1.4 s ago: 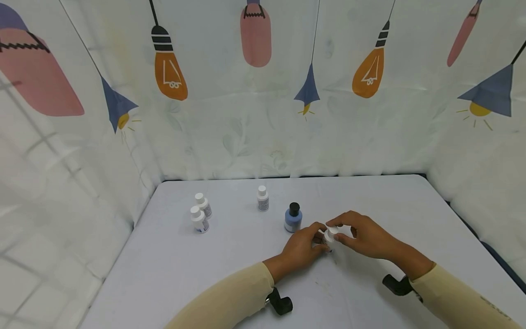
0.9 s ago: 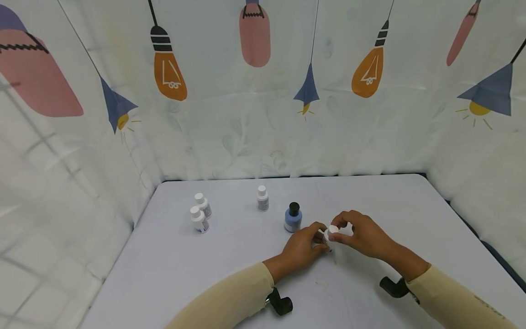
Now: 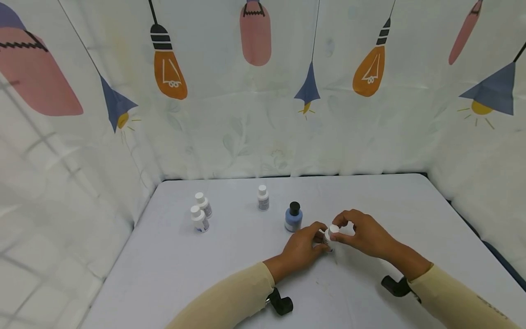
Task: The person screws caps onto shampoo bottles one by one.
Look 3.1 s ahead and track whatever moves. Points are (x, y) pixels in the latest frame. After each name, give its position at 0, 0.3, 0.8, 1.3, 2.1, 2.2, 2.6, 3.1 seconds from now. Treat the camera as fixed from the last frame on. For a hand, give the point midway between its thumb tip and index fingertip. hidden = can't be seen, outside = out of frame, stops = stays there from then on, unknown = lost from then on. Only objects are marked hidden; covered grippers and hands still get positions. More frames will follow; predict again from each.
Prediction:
small white shampoo bottle: (328, 238) (329, 238) (329, 238) (329, 234) (331, 215) (330, 210) (326, 201) (322, 195)
white screw cap: (334, 229) (333, 230) (334, 229) (333, 225) (334, 206) (333, 201) (328, 192) (323, 187)
left hand: (322, 242) (322, 242) (322, 242) (325, 237) (325, 215) (324, 212) (319, 202) (316, 197)
right hand: (326, 235) (326, 234) (326, 236) (326, 229) (344, 211) (345, 212) (346, 213) (347, 216)

